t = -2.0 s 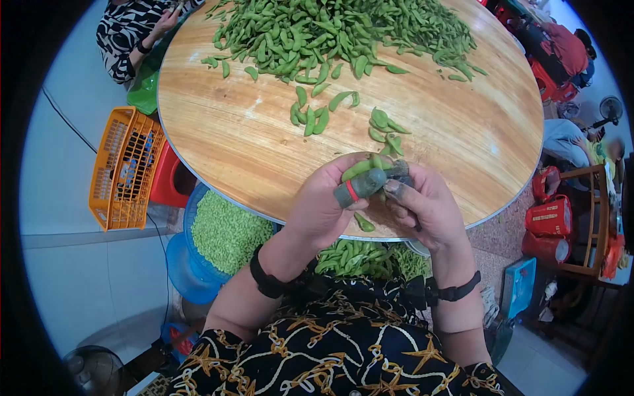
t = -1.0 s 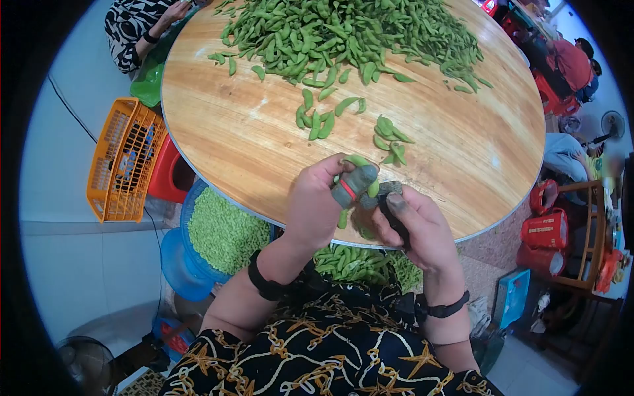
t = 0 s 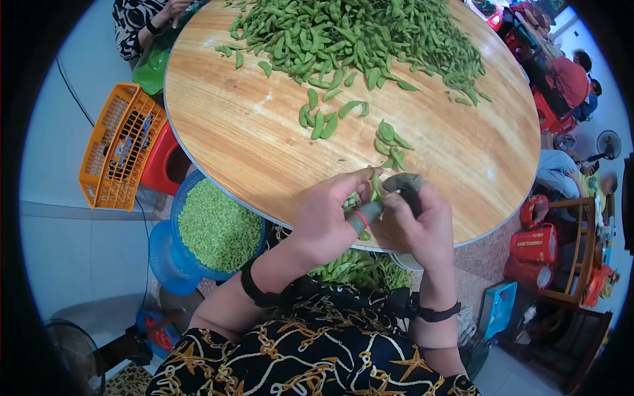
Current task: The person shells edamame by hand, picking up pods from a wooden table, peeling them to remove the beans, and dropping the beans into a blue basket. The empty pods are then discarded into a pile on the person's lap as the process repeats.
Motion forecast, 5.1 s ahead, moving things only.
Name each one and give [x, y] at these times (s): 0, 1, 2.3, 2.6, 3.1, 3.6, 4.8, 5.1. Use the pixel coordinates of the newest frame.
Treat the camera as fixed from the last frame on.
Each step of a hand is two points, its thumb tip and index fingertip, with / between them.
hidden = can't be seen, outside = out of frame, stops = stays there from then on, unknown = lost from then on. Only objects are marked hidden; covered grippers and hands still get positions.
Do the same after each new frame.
green edamame pod: [375, 185] [369, 203] [308, 167] stops
green edamame pod: hidden hidden [363, 188] [358, 189] [362, 196] [357, 204] [368, 187] [355, 182]
left hand: [372, 210]/[375, 176] [377, 202]/[380, 159] [327, 198]/[336, 177] [357, 205]/[361, 181] [366, 196]/[375, 197] [349, 186]/[354, 187] [361, 190]/[363, 175] [339, 181]/[353, 166]
right hand: [391, 196]/[391, 188] [387, 188]/[378, 192] [367, 211]/[377, 205] [377, 210]/[367, 223] [384, 207]/[369, 222] [378, 211]/[370, 229] [378, 188]/[380, 192] [384, 178]/[379, 176]

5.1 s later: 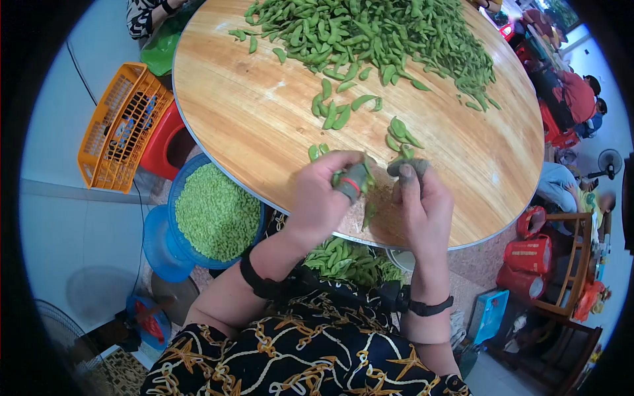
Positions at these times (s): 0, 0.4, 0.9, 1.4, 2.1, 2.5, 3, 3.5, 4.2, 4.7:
green edamame pod: [367, 175] [302, 131] [371, 223] hidden hidden hidden hidden hidden hidden hidden
green edamame pod: [342, 119] [342, 119] [342, 119] [342, 119] [373, 193] [368, 179] [373, 197] [377, 182] [379, 217] hidden
left hand: [351, 173]/[366, 159] [292, 141]/[301, 127] [367, 209]/[375, 209] [298, 150]/[310, 135] [356, 180]/[370, 169] [367, 168]/[360, 166] [375, 184]/[379, 188] [375, 189]/[377, 173] [364, 216]/[386, 202] [373, 183]/[381, 165]
right hand: [397, 173]/[391, 171] [349, 138]/[356, 131] [385, 195]/[385, 192] [370, 168]/[382, 164] [383, 197]/[372, 203] [394, 189]/[378, 203] [386, 198]/[377, 205] [396, 184]/[390, 183] [396, 192]/[387, 196] [409, 171]/[414, 170]

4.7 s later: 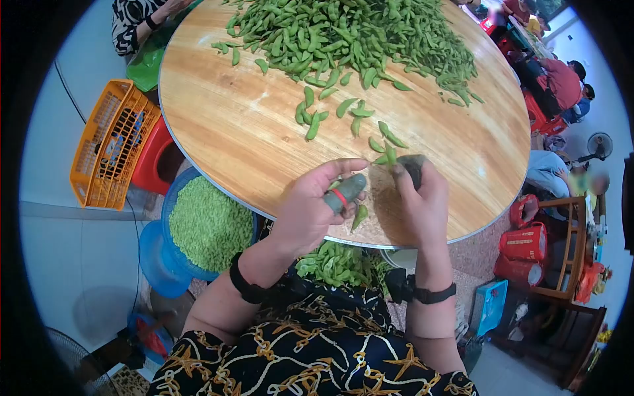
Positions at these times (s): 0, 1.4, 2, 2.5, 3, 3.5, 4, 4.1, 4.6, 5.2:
green edamame pod: [390, 154] [367, 195] [363, 237] [339, 195] [339, 195] hidden hidden hidden hidden [349, 201]
green edamame pod: [381, 159] [381, 159] [381, 159] [381, 159] [377, 150] [355, 194] [354, 208] [345, 191] hidden hidden
left hand: [358, 186]/[365, 168] [367, 208]/[378, 163] [354, 232]/[360, 220] [156, 183]/[157, 178] [191, 180]/[191, 162] [353, 182]/[359, 177] [364, 198]/[367, 200] [356, 193]/[363, 189] [362, 205]/[371, 183] [327, 191]/[350, 176]
right hand: [394, 171]/[398, 171] [393, 191]/[389, 183] [376, 209]/[368, 210] [346, 265]/[348, 260] [396, 166]/[399, 159] [373, 196]/[370, 216] [370, 205]/[362, 215] [377, 201]/[368, 206] [373, 199]/[372, 190] [394, 162]/[396, 154]

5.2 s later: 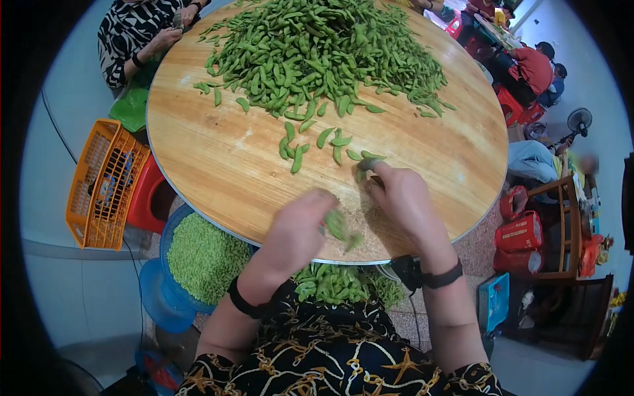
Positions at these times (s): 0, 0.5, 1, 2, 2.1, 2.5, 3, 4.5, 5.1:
green edamame pod: [361, 176] [349, 222] hidden hidden hidden hidden hidden hidden hidden
green edamame pod: [372, 155] [372, 155] [372, 155] [367, 160] [353, 182] [344, 218] [347, 232] [333, 222] [347, 233]
left hand: [316, 218]/[335, 202] [335, 213]/[341, 206] [343, 218]/[345, 215] [355, 232]/[359, 206] [355, 228]/[352, 195] [335, 214]/[344, 208] [345, 220]/[352, 222] [328, 211]/[327, 203] [341, 215]/[348, 216]
right hand: [374, 183]/[376, 176] [357, 219]/[351, 232] [360, 227]/[350, 242] [381, 169]/[387, 167] [370, 187]/[372, 184] [361, 212]/[351, 223] [361, 229]/[355, 247] [342, 230]/[341, 229] [356, 231]/[352, 240]

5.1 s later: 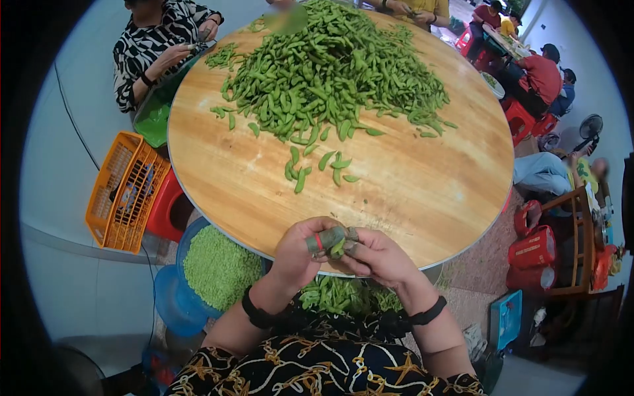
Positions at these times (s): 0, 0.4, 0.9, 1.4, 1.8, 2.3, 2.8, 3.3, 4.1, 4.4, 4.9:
green edamame pod: [338, 247] [327, 225] hidden hidden hidden hidden hidden hidden hidden hidden hidden
green edamame pod: [337, 176] [337, 176] [338, 178] [362, 217] [349, 241] [338, 236] [336, 252] [339, 247] hidden hidden hidden
green edamame pod: [300, 181] [300, 181] [300, 181] [300, 181] [300, 181] [300, 181] [300, 181] [300, 181] [300, 181] [298, 186] [344, 206]
left hand: [330, 231]/[338, 232] [334, 236]/[331, 227] [301, 222]/[308, 205] [338, 241]/[351, 226] [343, 235]/[347, 228] [341, 242]/[344, 236] [327, 252]/[332, 236] [334, 242]/[341, 236] [314, 231]/[315, 221] [280, 210]/[283, 202] [324, 233]/[327, 222]
right hand: [345, 246]/[342, 254] [342, 237]/[337, 244] [344, 183]/[349, 179] [369, 227]/[369, 219] [363, 243]/[356, 258] [350, 246]/[343, 252] [345, 253]/[339, 261] [342, 257]/[345, 265] [325, 235]/[326, 250] [295, 174]/[305, 170] [345, 220]/[349, 207]

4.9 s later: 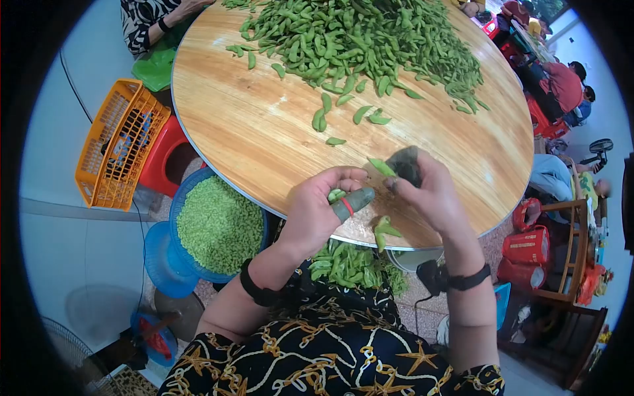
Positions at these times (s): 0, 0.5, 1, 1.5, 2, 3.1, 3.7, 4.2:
green edamame pod: [381, 167] [374, 207] [363, 196] [358, 200] hidden hidden hidden hidden
short edamame pod piece: [403, 178] [403, 178] [403, 178] [403, 178] [403, 178] [380, 215] hidden hidden
left hand: [363, 194]/[366, 182] [374, 193]/[376, 191] [380, 206]/[381, 201] [348, 204]/[360, 184] [344, 249]/[368, 232] [375, 210]/[377, 202] [386, 219]/[384, 207] [342, 208]/[352, 198]
right hand: [388, 183]/[392, 168] [396, 213]/[384, 223] [382, 217]/[376, 224] [402, 186]/[410, 176] [372, 226]/[368, 226] [396, 219]/[389, 234] [395, 217]/[390, 221] [356, 147]/[358, 140]

